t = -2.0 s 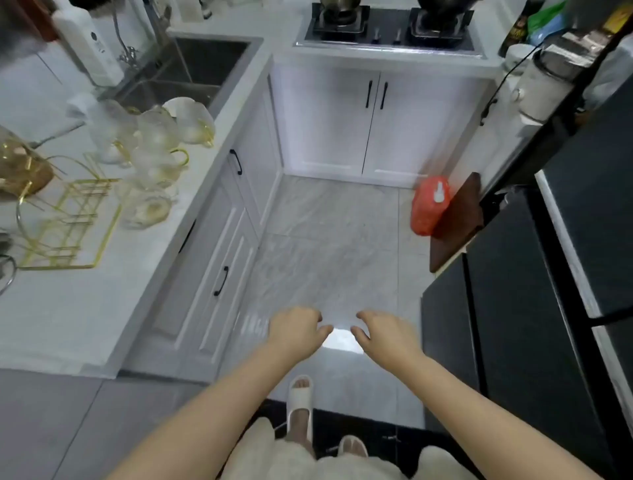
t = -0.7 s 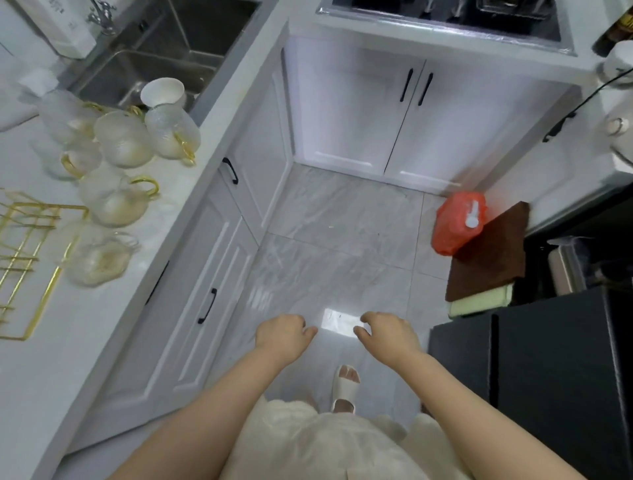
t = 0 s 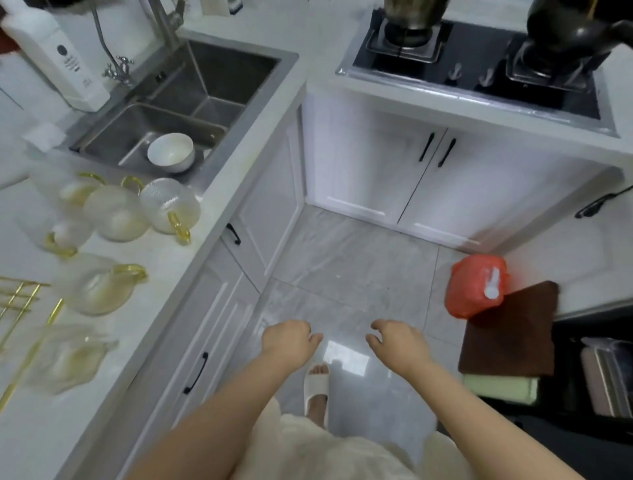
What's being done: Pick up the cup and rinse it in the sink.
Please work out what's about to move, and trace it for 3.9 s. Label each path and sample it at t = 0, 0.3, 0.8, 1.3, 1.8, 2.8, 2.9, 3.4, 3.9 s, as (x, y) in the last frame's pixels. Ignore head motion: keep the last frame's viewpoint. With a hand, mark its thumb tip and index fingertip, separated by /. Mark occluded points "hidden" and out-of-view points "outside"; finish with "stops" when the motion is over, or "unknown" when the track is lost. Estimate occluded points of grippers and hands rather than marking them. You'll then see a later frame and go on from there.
left hand: (319, 328)/(304, 330) (320, 287)/(306, 291) (341, 221)/(329, 231) (345, 173)/(336, 186) (324, 124)/(315, 135) (245, 75)/(229, 85) (237, 75)/(221, 84) (188, 112)/(167, 115) (170, 153)/(137, 190)
right hand: (370, 330)/(374, 324) (370, 286)/(375, 273) (385, 206)/(385, 199) (377, 154)/(373, 150) (344, 113)/(341, 107) (250, 57)/(242, 59) (238, 59)/(230, 59) (190, 106)/(176, 106) (183, 167)/(147, 171)

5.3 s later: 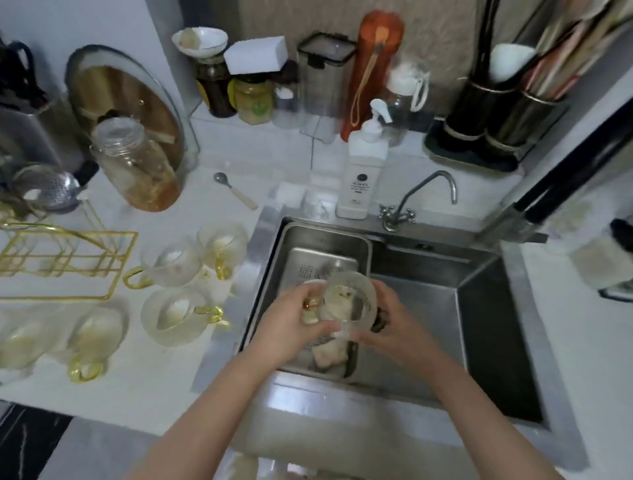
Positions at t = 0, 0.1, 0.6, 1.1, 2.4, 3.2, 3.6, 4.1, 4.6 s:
frosted glass cup with gold handle: (349, 302) (376, 301) (465, 317) (462, 306) (479, 282) (477, 271) (475, 271) (459, 274) (468, 277)
left hand: (343, 325)/(327, 284) (373, 320)/(356, 285) (463, 316)/(450, 292) (486, 311)/(472, 275) (473, 270)/(465, 272) (475, 264)/(474, 264) (471, 263)/(472, 263) (457, 269)/(461, 265) (452, 268)/(455, 265)
right hand: (345, 334)/(358, 283) (379, 331)/(392, 284) (498, 315)/(492, 301) (511, 294)/(487, 283) (516, 301)/(506, 262) (544, 243)/(532, 248) (545, 243)/(531, 246) (523, 255)/(527, 244) (478, 285)/(486, 254)

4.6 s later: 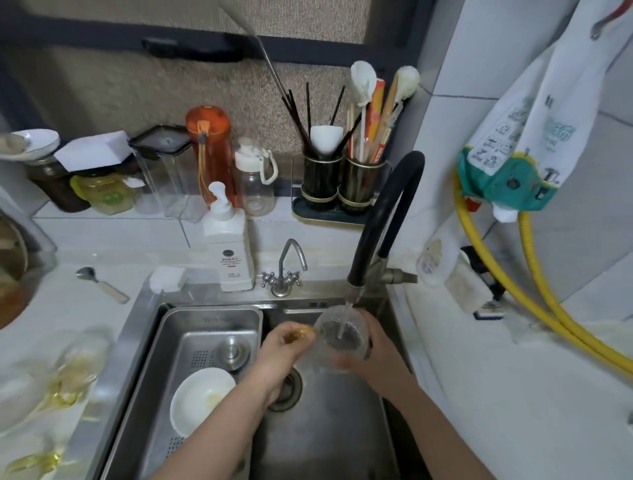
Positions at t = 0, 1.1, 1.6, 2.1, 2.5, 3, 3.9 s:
left hand: (314, 336)/(315, 332) (309, 328)/(312, 330) (309, 331)/(312, 331) (309, 334)/(311, 332) (303, 328)/(305, 328) (329, 335)/(314, 318) (339, 325)/(314, 282)
right hand: (327, 355)/(334, 318) (323, 355)/(342, 316) (327, 358)/(344, 317) (329, 362)/(342, 321) (328, 364)/(336, 322) (343, 338)/(341, 328) (345, 312)/(347, 305)

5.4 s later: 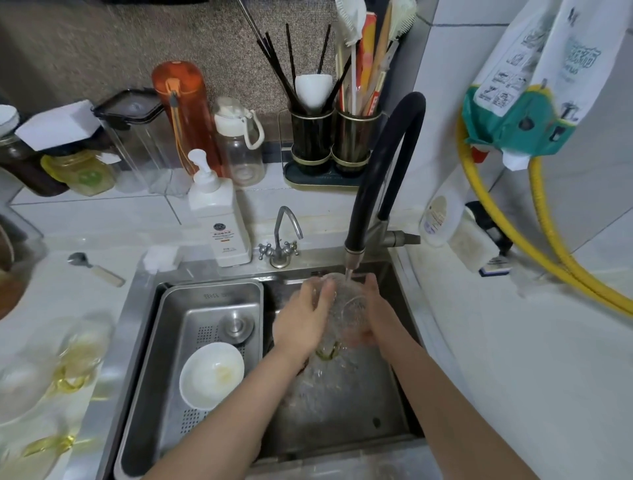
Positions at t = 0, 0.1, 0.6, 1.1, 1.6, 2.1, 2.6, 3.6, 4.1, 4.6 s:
frosted glass cup with gold handle: (342, 310) (339, 312) (343, 294) (336, 304) (329, 303) (330, 296) (322, 302) (330, 297) (331, 309) (337, 311)
left hand: (328, 279)/(320, 283) (327, 277)/(316, 285) (342, 291)/(341, 262) (333, 276)/(328, 273) (345, 292)/(323, 262) (343, 281)/(313, 261) (325, 279)/(326, 278) (335, 267)/(329, 261) (323, 275)/(322, 275) (309, 304)/(310, 320)
right hand: (363, 272)/(342, 288) (357, 273)/(339, 291) (353, 302)/(343, 310) (343, 296)/(351, 270) (343, 296)/(328, 307) (341, 281)/(325, 279) (332, 299)/(325, 298) (337, 288)/(325, 284) (336, 286)/(326, 295) (332, 312)/(330, 296)

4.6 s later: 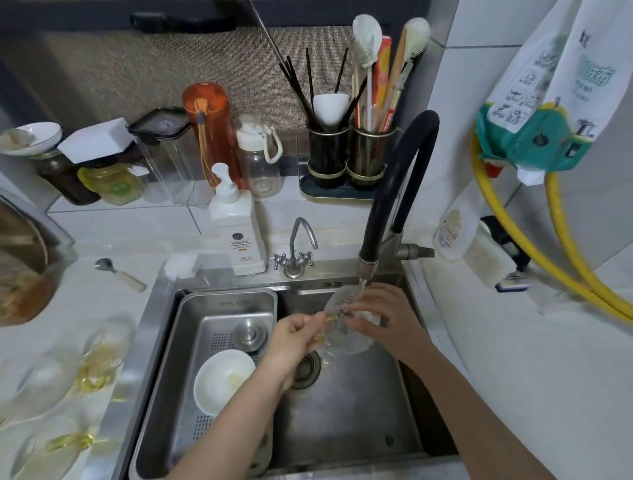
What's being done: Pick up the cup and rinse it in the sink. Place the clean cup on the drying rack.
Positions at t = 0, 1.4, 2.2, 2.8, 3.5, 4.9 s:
frosted glass cup with gold handle: (350, 321) (365, 300) (365, 325) (330, 356) (323, 374) outside
left hand: (323, 314)/(324, 329) (336, 306)/(339, 298) (324, 322)/(331, 316) (322, 375)/(309, 324) (304, 372)/(303, 347) outside
right hand: (346, 322)/(344, 306) (398, 262)/(423, 245) (373, 345)/(377, 296) (319, 378)/(345, 334) (319, 380)/(346, 345) outside

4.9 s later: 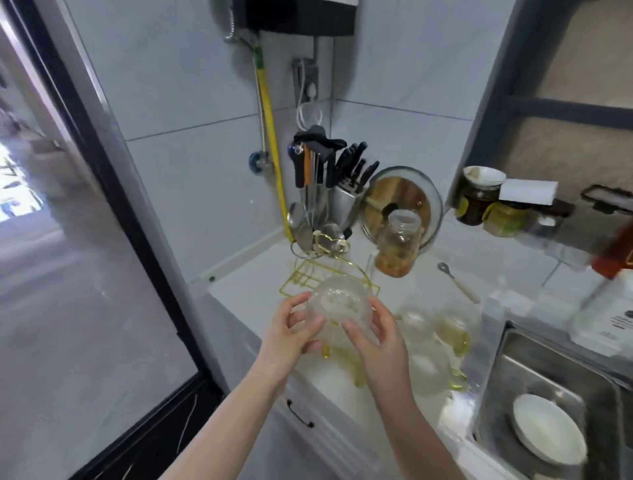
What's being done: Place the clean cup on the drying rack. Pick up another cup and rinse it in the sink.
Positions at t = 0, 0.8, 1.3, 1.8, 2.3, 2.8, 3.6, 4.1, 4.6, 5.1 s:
frosted glass cup with gold handle: (340, 309) (284, 266) (282, 269) (282, 271) (285, 272) (285, 272) (285, 272) hidden hidden hidden
clear faceted glass cup: hidden (304, 339) (304, 339) (304, 339) (304, 339) (315, 341) (371, 334) outside outside outside
left hand: (324, 316)/(314, 295) (270, 264)/(269, 257) (270, 264)/(272, 254) (272, 263)/(275, 255) (270, 274)/(272, 264) (294, 313)/(305, 299) (343, 322)/(367, 287) outside outside outside
right hand: (344, 321)/(362, 296) (286, 270)/(298, 260) (287, 274)/(297, 271) (289, 271)/(296, 273) (294, 277)/(302, 272) (292, 329)/(325, 321) (341, 327)/(373, 308) outside outside outside

